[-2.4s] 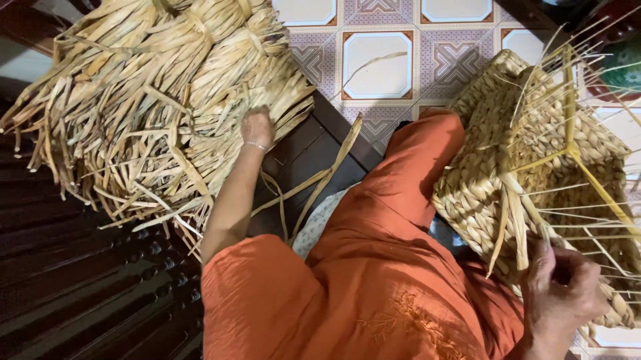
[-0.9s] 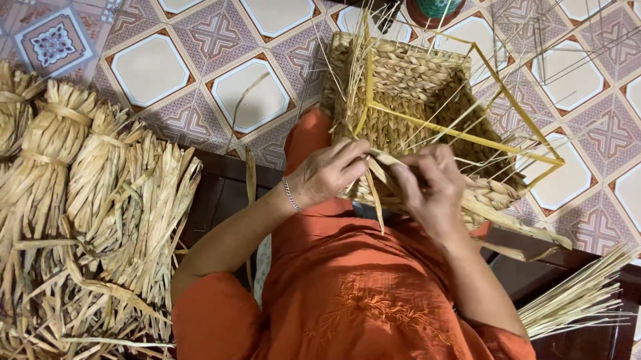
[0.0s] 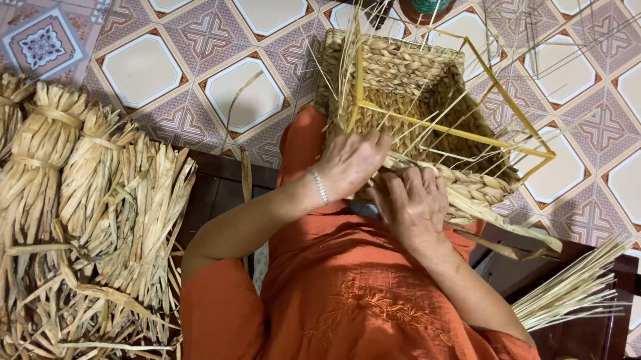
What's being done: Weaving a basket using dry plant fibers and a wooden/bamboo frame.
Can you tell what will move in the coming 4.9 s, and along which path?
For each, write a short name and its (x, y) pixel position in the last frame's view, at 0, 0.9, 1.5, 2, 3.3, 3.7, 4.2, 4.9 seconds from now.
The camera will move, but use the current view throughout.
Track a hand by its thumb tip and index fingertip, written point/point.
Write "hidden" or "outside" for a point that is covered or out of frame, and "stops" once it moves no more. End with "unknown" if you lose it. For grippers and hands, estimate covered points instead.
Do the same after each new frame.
woven basket with yellow frame: (416, 120) (420, 120) (425, 122) (419, 124) (430, 131) (426, 131) (430, 130) (424, 129)
pale dried fiber strand: (471, 205) (430, 207) (413, 184) (404, 187) (506, 208) (427, 180) (432, 181) (450, 187)
left hand: (376, 145)/(380, 136) (388, 183)/(374, 172) (378, 171)/(375, 170) (383, 147)/(385, 145) (384, 177)/(408, 167) (400, 178)/(390, 174) (397, 175)/(387, 175) (396, 158)/(404, 153)
right hand: (368, 191)/(390, 177) (419, 156)/(422, 158) (403, 160)/(430, 170) (414, 183)/(422, 192) (431, 172)/(441, 175) (442, 182)/(442, 183) (420, 167)/(441, 165) (425, 196)/(436, 191)

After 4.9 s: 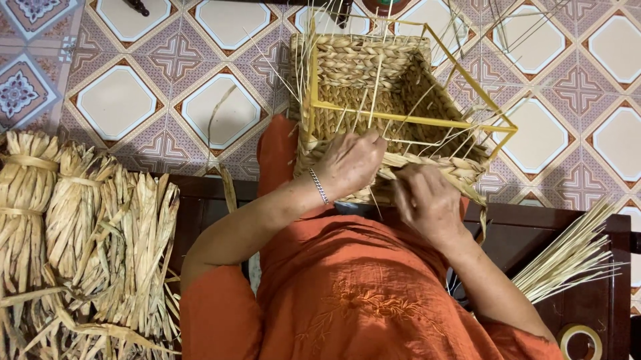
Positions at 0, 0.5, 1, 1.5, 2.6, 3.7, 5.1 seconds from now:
woven basket with yellow frame: (383, 115) (386, 113) (386, 117) (386, 116) (389, 106) (357, 110) (391, 112)
pale dried fiber strand: (421, 168) (403, 159) (408, 178) (396, 159) (400, 128) hidden hidden
tan dried fiber strand: (228, 190) (228, 190) (228, 190) (228, 190) (228, 190) (264, 178) (416, 139)
left hand: (366, 148)/(373, 142) (368, 166)/(391, 149) (373, 181)/(374, 161) (375, 163)/(379, 157) (360, 92)/(359, 91) (261, 197)/(250, 200) (370, 141)/(361, 145)
right hand: (398, 181)/(406, 174) (407, 164)/(404, 158) (415, 159)/(410, 163) (395, 161)/(420, 153) (422, 125)/(439, 134) (389, 158)/(387, 160) (394, 139)/(398, 130)

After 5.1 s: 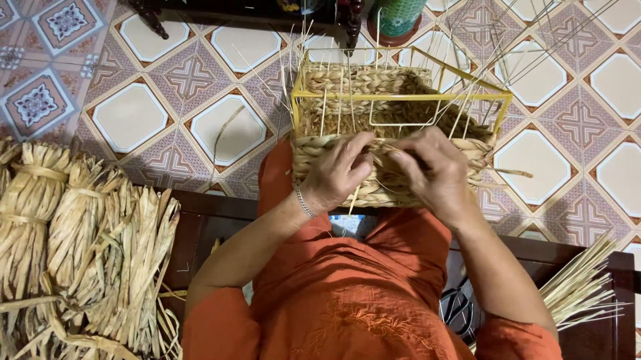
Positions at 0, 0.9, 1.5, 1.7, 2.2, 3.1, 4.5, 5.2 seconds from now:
tan dried fiber strand: (411, 155) (456, 193) (460, 191) (446, 175) (459, 221) (472, 203) (447, 165) (451, 158)
left hand: (369, 156)/(361, 159) (375, 130)/(379, 107) (374, 142)/(369, 143) (371, 144)/(366, 145) (377, 134)/(371, 132) (369, 142)/(370, 130) (374, 109)/(371, 116) (390, 111)/(359, 128)
right hand: (391, 155)/(395, 146) (410, 185)/(428, 176) (411, 169)/(425, 157) (438, 173)/(443, 169) (441, 214)/(440, 200) (438, 198)/(452, 189) (396, 185)/(416, 167) (383, 167)/(379, 144)

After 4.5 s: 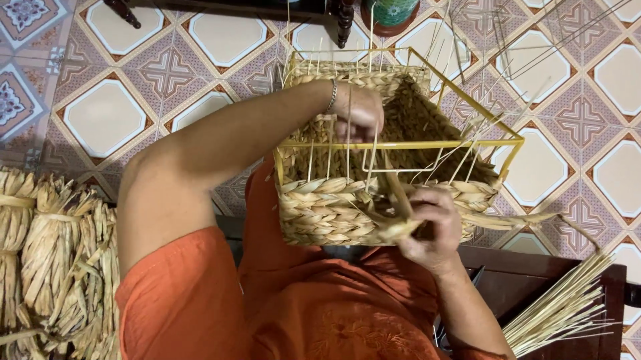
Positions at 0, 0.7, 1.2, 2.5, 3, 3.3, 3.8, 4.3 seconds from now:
woven basket with yellow frame: (383, 155) (377, 154) (378, 157) (364, 160) (369, 157) (363, 157) (357, 160) (360, 166)
long golden dried fiber strand: hidden hidden hidden (559, 194) (549, 236) (543, 236) (509, 236) (534, 344)
left hand: (366, 133)/(363, 140) (383, 142)/(349, 156) (402, 171)/(398, 163) (357, 197)/(368, 179) (363, 189)/(376, 162) (365, 188)/(376, 168) (349, 197)/(358, 183) (370, 218)/(378, 203)
right hand: (389, 227)/(411, 209) (375, 207)/(371, 188) (404, 199)/(405, 185) (446, 174)/(453, 166) (449, 205)/(454, 195) (445, 214)/(440, 199) (428, 222)/(447, 197) (459, 342)/(499, 316)

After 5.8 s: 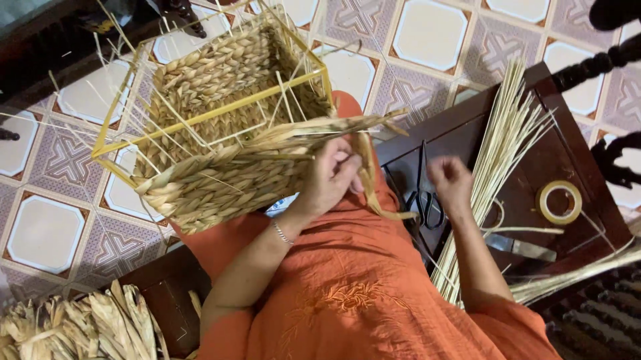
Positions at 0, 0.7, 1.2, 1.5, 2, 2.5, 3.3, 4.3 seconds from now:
woven basket with yellow frame: (230, 130) (221, 124) (223, 125) (223, 126) (225, 127) (228, 128) (223, 121) (209, 139)
black scissors: (424, 195) (426, 185) (412, 170) (412, 179) (409, 176) (413, 176) (431, 189) (348, 244)
long golden dried fiber strand: (369, 180) (386, 158) (393, 151) (395, 148) (391, 154) (372, 176) (392, 160) (352, 158)
left hand: (357, 160)/(356, 158) (380, 120)/(383, 115) (385, 124)/(390, 124) (390, 128)/(392, 128) (391, 123)/(390, 127) (395, 134)/(397, 132) (373, 149)/(367, 143) (255, 171)/(242, 158)
right hand: (433, 165)/(434, 164) (423, 201)/(436, 187) (406, 191)/(421, 148) (400, 197)/(415, 158) (398, 198)/(409, 167) (412, 197)/(403, 164) (430, 197)/(447, 184) (356, 159)/(357, 157)

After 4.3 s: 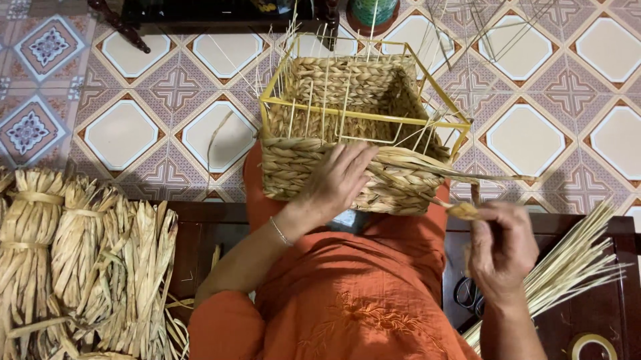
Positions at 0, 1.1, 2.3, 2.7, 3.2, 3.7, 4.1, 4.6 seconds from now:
long golden dried fiber strand: (471, 210) (482, 188) (441, 181) (436, 198) (414, 214) (413, 216) (418, 189) (406, 177)
left hand: (372, 176)/(372, 161) (381, 181)/(379, 155) (378, 171)/(386, 151) (369, 171)/(394, 145) (366, 176)/(397, 147) (372, 176)/(396, 147) (382, 171)/(384, 163) (372, 175)/(379, 168)
right hand: (474, 214)/(477, 212) (429, 172)/(424, 161) (437, 171)/(425, 162) (416, 167)/(409, 163) (410, 185)/(407, 190) (532, 131)/(490, 116) (425, 174)/(426, 153) (412, 165)/(428, 170)

